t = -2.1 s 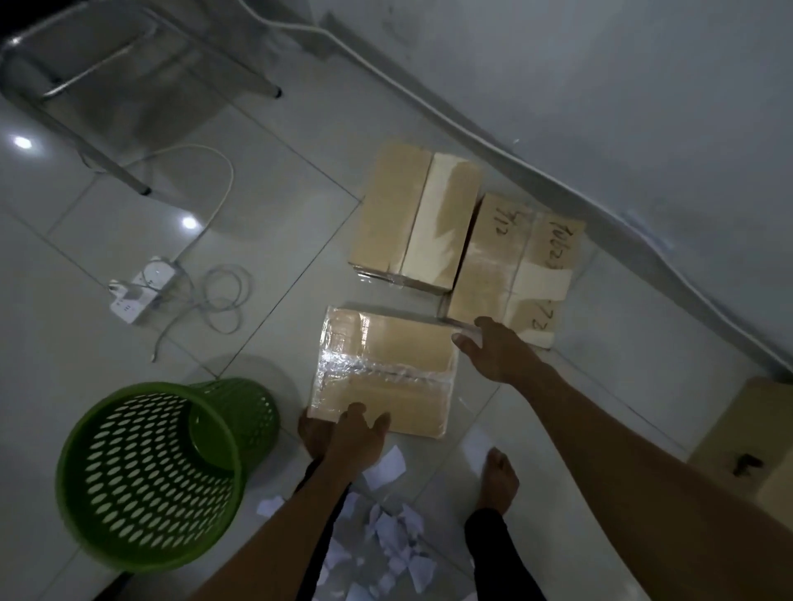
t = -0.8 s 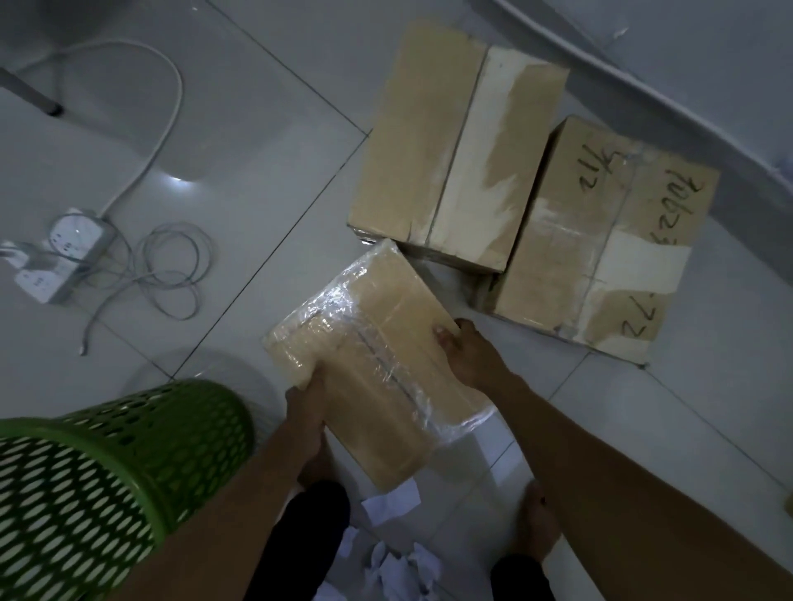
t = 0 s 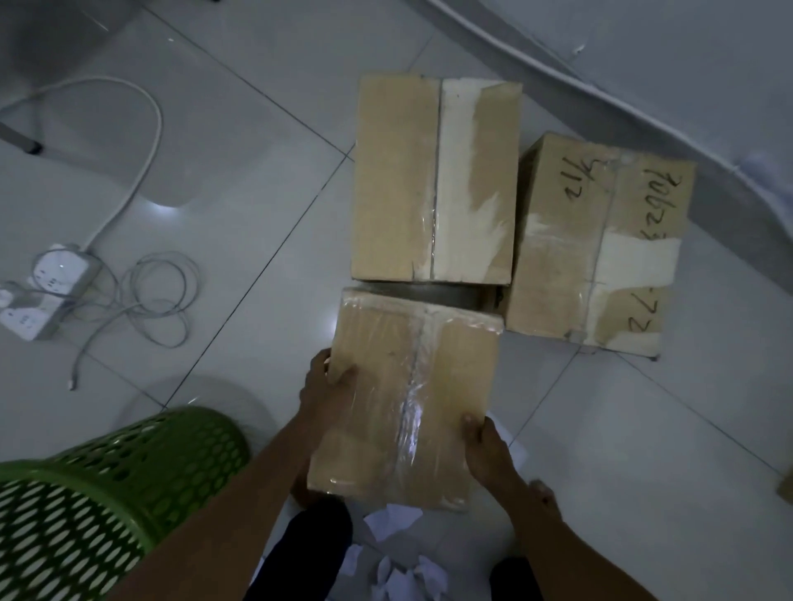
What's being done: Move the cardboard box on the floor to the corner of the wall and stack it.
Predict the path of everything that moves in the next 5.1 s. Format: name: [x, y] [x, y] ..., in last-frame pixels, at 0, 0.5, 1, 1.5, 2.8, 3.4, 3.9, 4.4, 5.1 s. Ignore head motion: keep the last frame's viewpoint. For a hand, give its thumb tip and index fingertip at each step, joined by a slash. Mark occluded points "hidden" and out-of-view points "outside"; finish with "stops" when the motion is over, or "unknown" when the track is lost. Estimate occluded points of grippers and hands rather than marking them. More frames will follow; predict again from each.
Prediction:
cardboard box with shiny clear tape: [409, 394] [416, 373] [444, 430] outside hidden hidden hidden hidden hidden
left hand: [354, 364]/[335, 350] [354, 370]/[364, 363] [358, 409]/[368, 418] [521, 591]/outside unknown
right hand: [467, 413]/[468, 420] [476, 365]/[483, 361] [535, 412]/[533, 398] outside unknown

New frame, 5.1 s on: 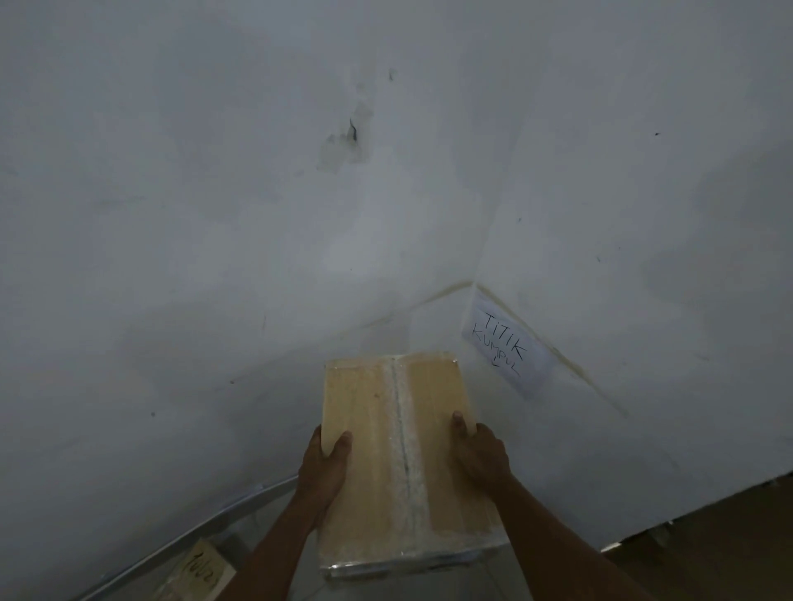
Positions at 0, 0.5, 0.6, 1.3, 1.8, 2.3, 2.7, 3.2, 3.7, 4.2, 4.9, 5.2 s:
cardboard box with shiny clear tape: [404, 459] [444, 426] [449, 423] [442, 414] [439, 437] [438, 446] [437, 444] [444, 431] [449, 417] stops
left hand: [347, 431]/[336, 425] [398, 403]/[382, 401] [404, 401]/[387, 401] [398, 391]/[380, 392] [409, 432]/[393, 428] [419, 448]/[404, 443] [421, 447]/[407, 442] [427, 432]/[410, 429] [433, 420]/[412, 418] [428, 433]/[409, 429] [399, 397]/[382, 381] [388, 399]/[369, 378]
right hand: [456, 413]/[473, 424] [487, 377]/[500, 393] [491, 374]/[502, 392] [481, 370]/[493, 388] [473, 404]/[480, 412] [457, 426]/[468, 422] [455, 427]/[465, 422] [480, 433]/[504, 459] [484, 417]/[502, 444] [487, 425]/[509, 441] [450, 385]/[466, 375] [434, 374]/[448, 357]

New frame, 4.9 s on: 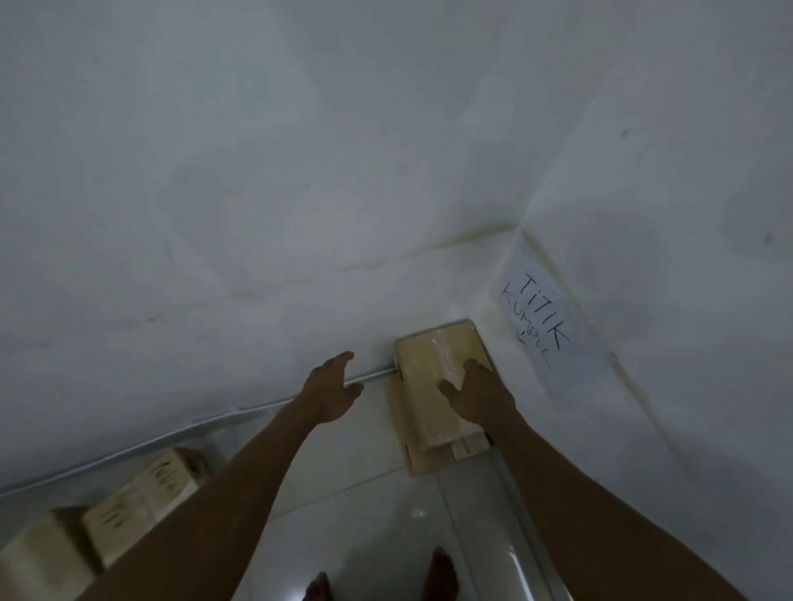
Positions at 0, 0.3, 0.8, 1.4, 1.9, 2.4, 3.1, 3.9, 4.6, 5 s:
left hand: [361, 382]/[349, 351] [325, 403]/[310, 360] [258, 423]/[248, 370] [170, 507]/[150, 448] outside/[59, 571] outside outside outside outside outside
right hand: [438, 379]/[468, 364] [401, 380]/[437, 351] [321, 408]/[369, 353] [259, 459]/[302, 382] [167, 563]/[212, 456] outside/[69, 560] outside outside outside outside/[36, 560]

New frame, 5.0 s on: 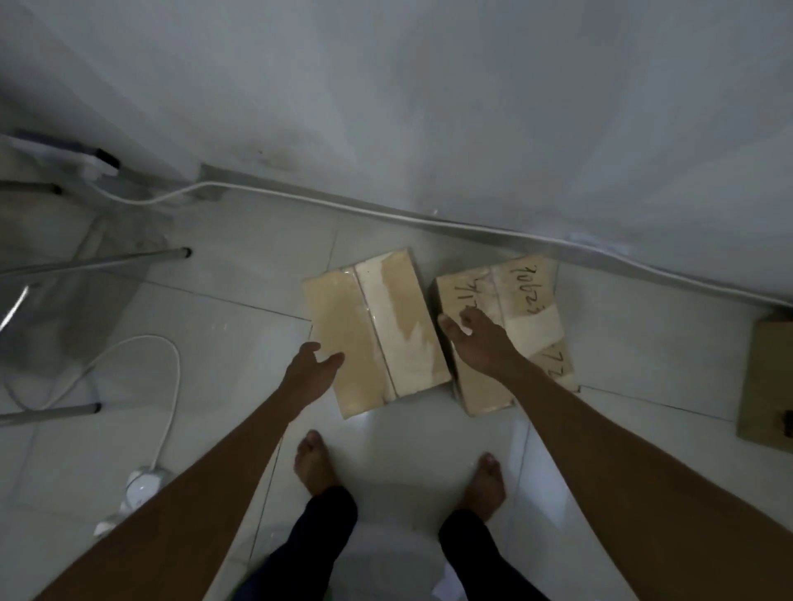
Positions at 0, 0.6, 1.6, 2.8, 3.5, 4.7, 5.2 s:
cardboard box with a pale torn strip: [375, 331] [375, 331] [371, 343] outside hidden hidden hidden
left hand: [342, 352]/[318, 345] [338, 327]/[322, 337] [323, 328]/[313, 335] unknown
right hand: [439, 313]/[462, 312] [429, 298]/[428, 298] [430, 320]/[426, 329] unknown

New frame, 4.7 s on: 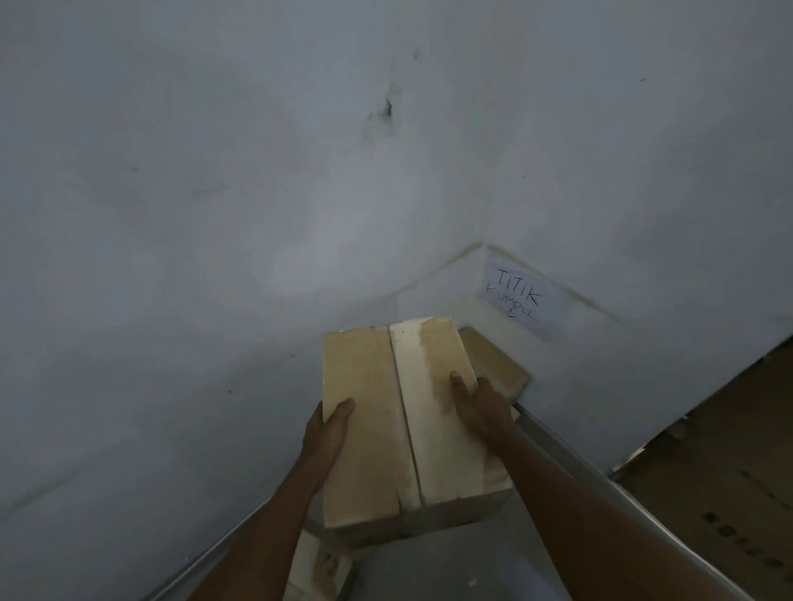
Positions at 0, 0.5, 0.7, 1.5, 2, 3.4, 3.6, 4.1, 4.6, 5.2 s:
cardboard box with a pale torn strip: [405, 419] [434, 396] [437, 393] [479, 359] [486, 359] [475, 376] [478, 373] [482, 363] [483, 348] [483, 349]
left hand: [349, 396]/[342, 398] [388, 359]/[382, 362] [394, 355]/[388, 358] [456, 318]/[444, 328] [469, 320]/[454, 332] [462, 355]/[452, 359] [465, 350]/[455, 354] [469, 342]/[456, 348] [468, 332]/[453, 337] [443, 291]/[425, 293]
right hand: [452, 371]/[471, 384] [482, 351]/[501, 368] [487, 348]/[505, 367] [530, 303]/[536, 316] [522, 304]/[535, 315] [503, 351]/[539, 363] [506, 351]/[537, 373] [510, 343]/[539, 363] [506, 328]/[527, 329] [470, 283]/[480, 277]

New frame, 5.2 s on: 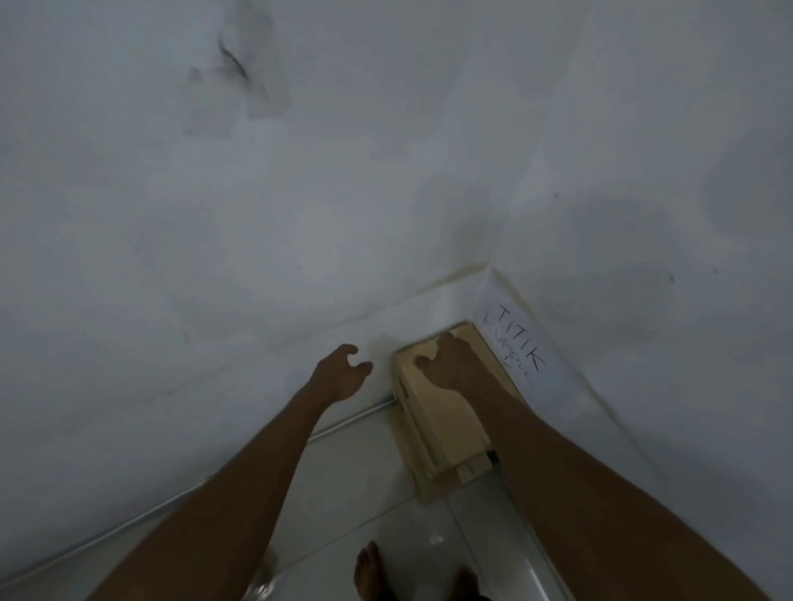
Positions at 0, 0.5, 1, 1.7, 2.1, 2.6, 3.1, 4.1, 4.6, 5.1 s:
cardboard box with handwritten numbers: [192, 570] [192, 570] [192, 570] [192, 570] [192, 570] [192, 570] [189, 590] outside [112, 597] [108, 590]
left hand: [371, 361]/[354, 349] [302, 425]/[283, 407] [189, 549]/[171, 523] outside outside outside outside outside outside outside
right hand: [416, 356]/[443, 340] [370, 405]/[399, 377] [268, 507]/[304, 451] outside/[128, 586] outside/[156, 591] [169, 578]/[202, 548] [206, 551]/[234, 535] [201, 556]/[217, 559] [157, 539]/[178, 558] [165, 540]/[185, 570]

